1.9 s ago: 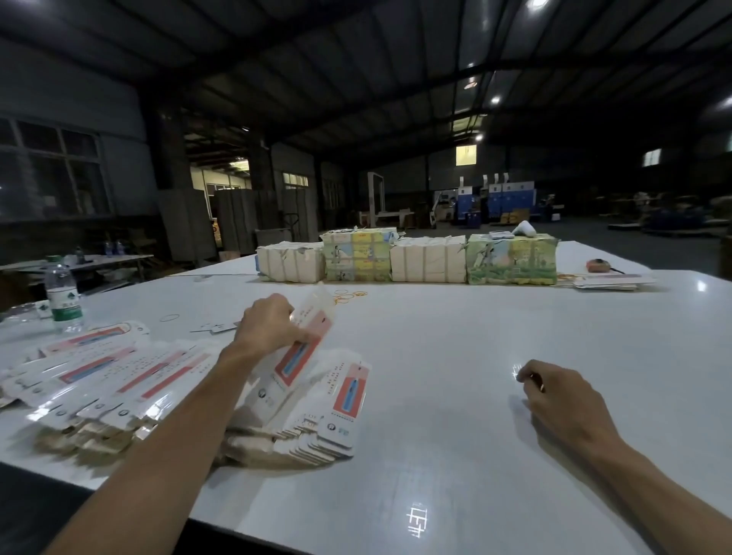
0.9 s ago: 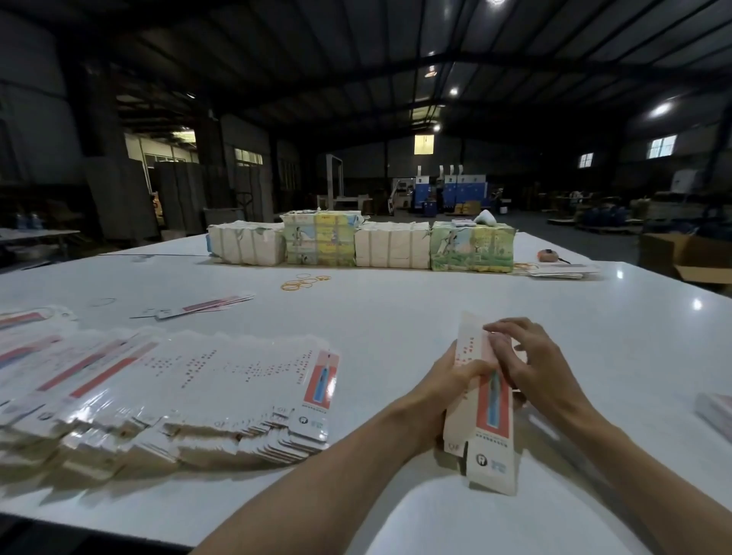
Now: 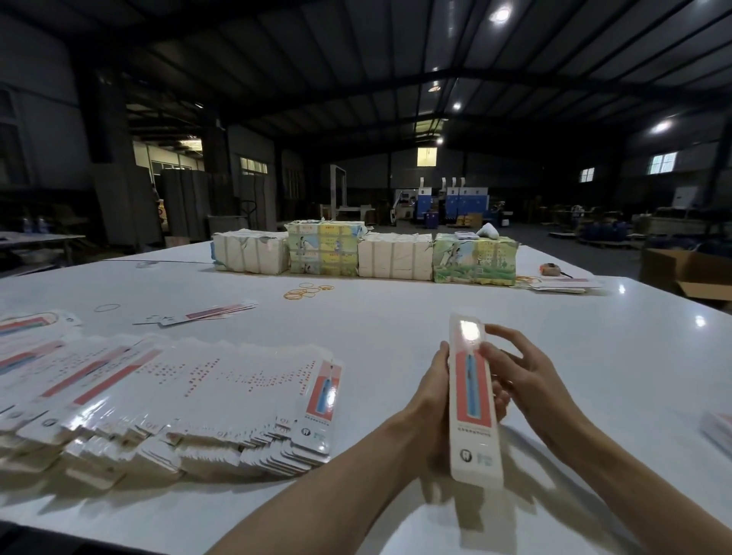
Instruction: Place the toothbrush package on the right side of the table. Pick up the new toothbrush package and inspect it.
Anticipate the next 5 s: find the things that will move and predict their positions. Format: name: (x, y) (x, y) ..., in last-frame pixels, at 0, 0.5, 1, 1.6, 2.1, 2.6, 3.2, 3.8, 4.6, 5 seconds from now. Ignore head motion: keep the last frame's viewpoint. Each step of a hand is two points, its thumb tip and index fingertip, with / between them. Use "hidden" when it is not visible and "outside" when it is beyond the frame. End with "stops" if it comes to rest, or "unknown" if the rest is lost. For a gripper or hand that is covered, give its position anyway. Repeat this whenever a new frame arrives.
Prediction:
white and red toothbrush package: (472, 395) (497, 398) (505, 417) (513, 427) (518, 435) (505, 437) (511, 403) outside outside outside
left hand: (451, 341)/(484, 371) (496, 338)/(474, 321) (514, 389)/(473, 332) (524, 404)/(491, 344) (528, 415)/(495, 340) (510, 399)/(477, 341) (458, 334)/(461, 344) (525, 398)/(529, 390) (506, 390)/(510, 391) (414, 395)/(390, 369)
right hand: (485, 347)/(481, 328) (495, 340)/(495, 320) (495, 338)/(491, 332) (519, 336)/(497, 339) (514, 347)/(503, 347) (497, 352)/(488, 346) (456, 394)/(467, 368) (712, 457)/(713, 427) (517, 384)/(510, 370) (524, 380)/(512, 374)

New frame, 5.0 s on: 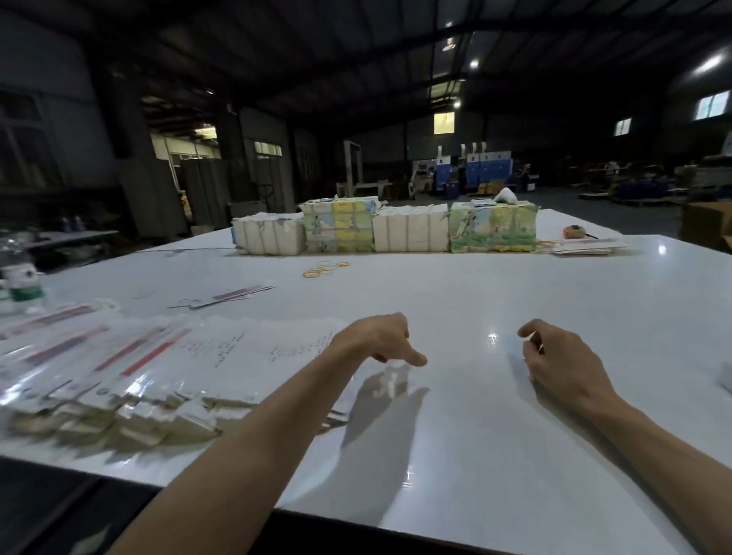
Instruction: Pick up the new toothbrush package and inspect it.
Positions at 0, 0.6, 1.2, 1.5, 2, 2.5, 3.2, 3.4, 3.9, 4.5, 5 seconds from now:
white and red toothbrush package: (327, 362) (321, 355) (347, 335) (463, 356) (491, 376) (484, 375) (490, 372) (487, 371) (485, 363) (494, 374) (483, 385)
left hand: (424, 359)/(401, 336) (331, 347)/(314, 328) (361, 325)/(347, 314) (480, 335)/(480, 327) (510, 349)/(504, 347) (477, 308)/(517, 344) (496, 305)/(527, 351) (499, 304)/(521, 352) (467, 300)/(512, 336) (528, 356)/(481, 294) (527, 358)/(489, 306)
right hand: (535, 341)/(523, 336) (532, 342)/(519, 335) (529, 340)/(517, 332) (524, 322)/(513, 308) (504, 321)/(499, 306) (512, 310)/(506, 312) (524, 305)/(509, 310) (528, 302)/(507, 302) (497, 310)/(506, 283) (502, 309)/(499, 294) (523, 299)/(513, 298)

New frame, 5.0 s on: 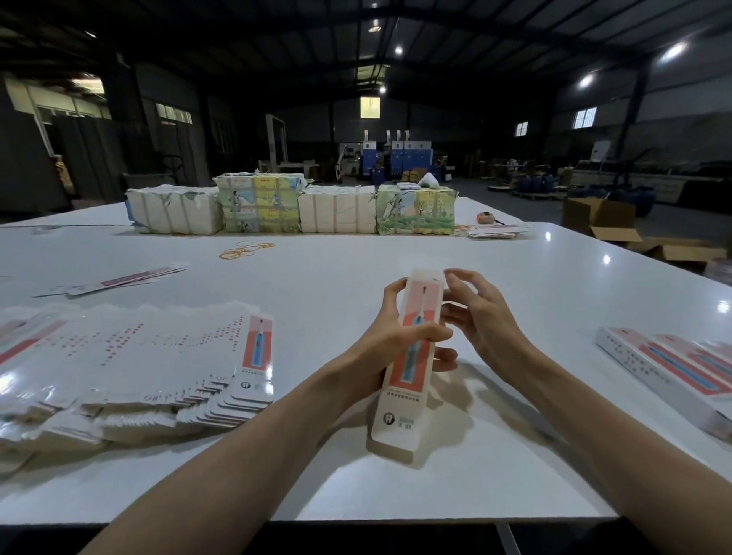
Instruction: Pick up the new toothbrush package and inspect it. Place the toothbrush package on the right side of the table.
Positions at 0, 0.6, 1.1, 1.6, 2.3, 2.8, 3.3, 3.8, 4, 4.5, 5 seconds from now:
white and red toothbrush package: (413, 360) (410, 362) (413, 367) (418, 367) (406, 367) (421, 342) (633, 379) (664, 381) stops
white and red toothbrush package: (248, 354) (248, 354) (248, 354) (248, 354) (248, 354) (248, 354) (248, 354) (248, 354) (248, 354) (248, 354) (226, 342)
left hand: (453, 332)/(417, 283) (454, 338)/(422, 285) (456, 344)/(425, 289) (457, 346)/(426, 279) (444, 319)/(414, 285) (400, 280)/(426, 300) (446, 330)/(460, 325) (451, 345)/(465, 341) (445, 343)/(458, 345) (309, 343)/(283, 295) (253, 336)/(218, 292)
right hand: (448, 275)/(439, 275) (445, 282)/(439, 269) (445, 279)/(434, 284) (447, 289)/(438, 288) (437, 297)/(426, 293) (399, 340)/(412, 321) (597, 359)/(599, 338) (521, 312)/(524, 292) (453, 309)/(451, 296) (455, 315)/(440, 301) (456, 317)/(443, 301)

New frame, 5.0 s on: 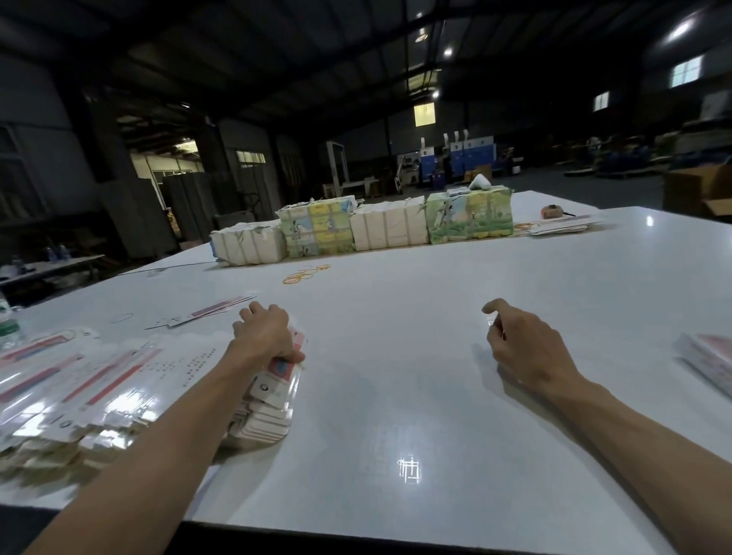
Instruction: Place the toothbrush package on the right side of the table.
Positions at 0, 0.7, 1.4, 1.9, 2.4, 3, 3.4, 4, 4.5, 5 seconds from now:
white and red toothbrush package: (274, 364) (442, 357) (449, 375) (443, 374) (430, 351) (427, 357) (420, 364) (433, 381) (430, 386) (430, 389)
left hand: (303, 356)/(272, 318) (458, 322)/(464, 324) (446, 307)/(482, 337) (458, 301)/(495, 336) (429, 294)/(465, 307) (434, 292)/(427, 269) (492, 339)/(447, 275) (494, 351)/(459, 295) (499, 356)/(465, 299) (498, 364)/(461, 290)
right hand: (501, 329)/(486, 312) (492, 301)/(487, 280) (482, 297)/(482, 303) (491, 291)/(477, 303) (459, 298)/(469, 273) (465, 296)/(476, 270) (464, 300)/(463, 276) (484, 289)/(477, 282) (499, 299)/(473, 290) (488, 301)/(476, 297)

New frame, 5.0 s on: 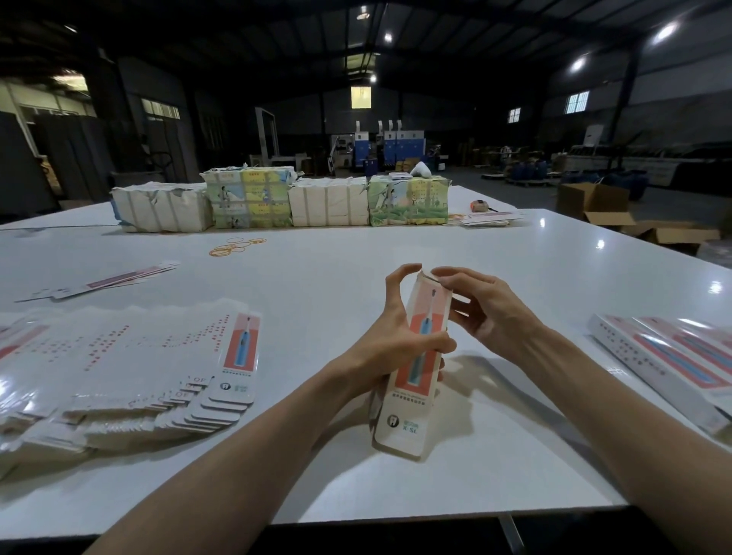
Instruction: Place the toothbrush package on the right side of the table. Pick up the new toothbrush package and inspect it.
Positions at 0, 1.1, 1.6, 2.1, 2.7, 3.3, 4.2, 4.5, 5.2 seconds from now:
white and red toothbrush package: (415, 363) (415, 349) (530, 324) (698, 384) (673, 354) stops
white and red toothbrush package: (233, 355) (233, 355) (233, 355) (233, 355) (233, 355) (233, 355) (285, 298) (396, 324) (405, 343)
left hand: (453, 340)/(421, 268) (410, 278)/(399, 278) (432, 292)/(443, 301) (454, 335)/(464, 325) (447, 309)/(448, 335) (279, 319)/(252, 292) (300, 278)/(294, 282) (414, 304)/(411, 301) (394, 281)/(431, 311)
right hand: (443, 280)/(433, 276) (421, 289)/(417, 278) (496, 319)/(494, 297) (622, 353)/(632, 334) (426, 317)/(424, 311) (436, 305)/(423, 305) (431, 300)/(420, 300) (442, 273)/(439, 257) (429, 269)/(425, 278)

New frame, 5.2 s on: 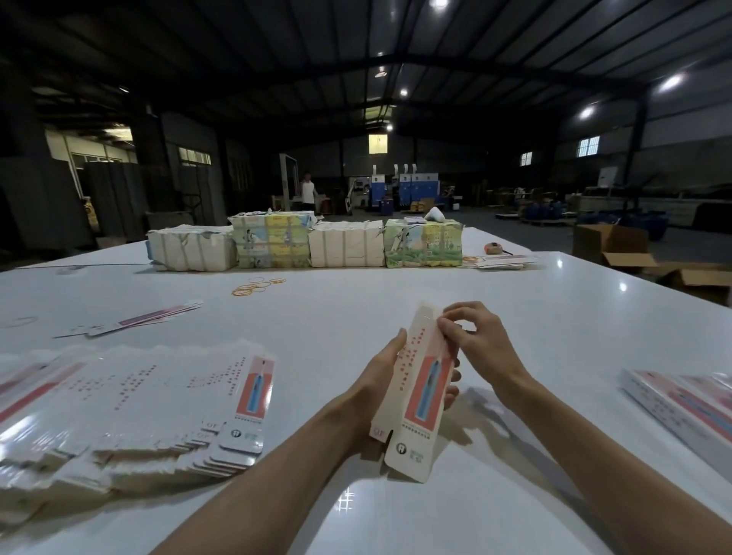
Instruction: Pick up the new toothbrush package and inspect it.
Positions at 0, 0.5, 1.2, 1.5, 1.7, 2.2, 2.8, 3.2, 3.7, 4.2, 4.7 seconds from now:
white and red toothbrush package: (420, 391) (422, 385) (419, 376) (418, 381) (406, 392) (414, 404) (413, 407) (412, 412) (403, 400) (417, 399) (443, 366)
left hand: (409, 328)/(446, 359) (424, 326)/(451, 366) (401, 322)/(391, 295) (448, 351)/(408, 299) (443, 368)/(411, 313) (458, 385)/(432, 334) (454, 391)/(428, 331) (456, 396)/(433, 323) (442, 378)/(415, 318) (446, 361)/(407, 318) (414, 328)/(393, 318)
right hand: (443, 316)/(440, 325) (450, 310)/(436, 319) (428, 315)/(433, 292) (426, 320)/(427, 296) (422, 327)/(418, 320) (447, 331)/(436, 326) (444, 328)/(434, 328) (448, 334)/(439, 334) (430, 330)/(423, 324) (430, 333)/(425, 323) (425, 364)/(432, 340)

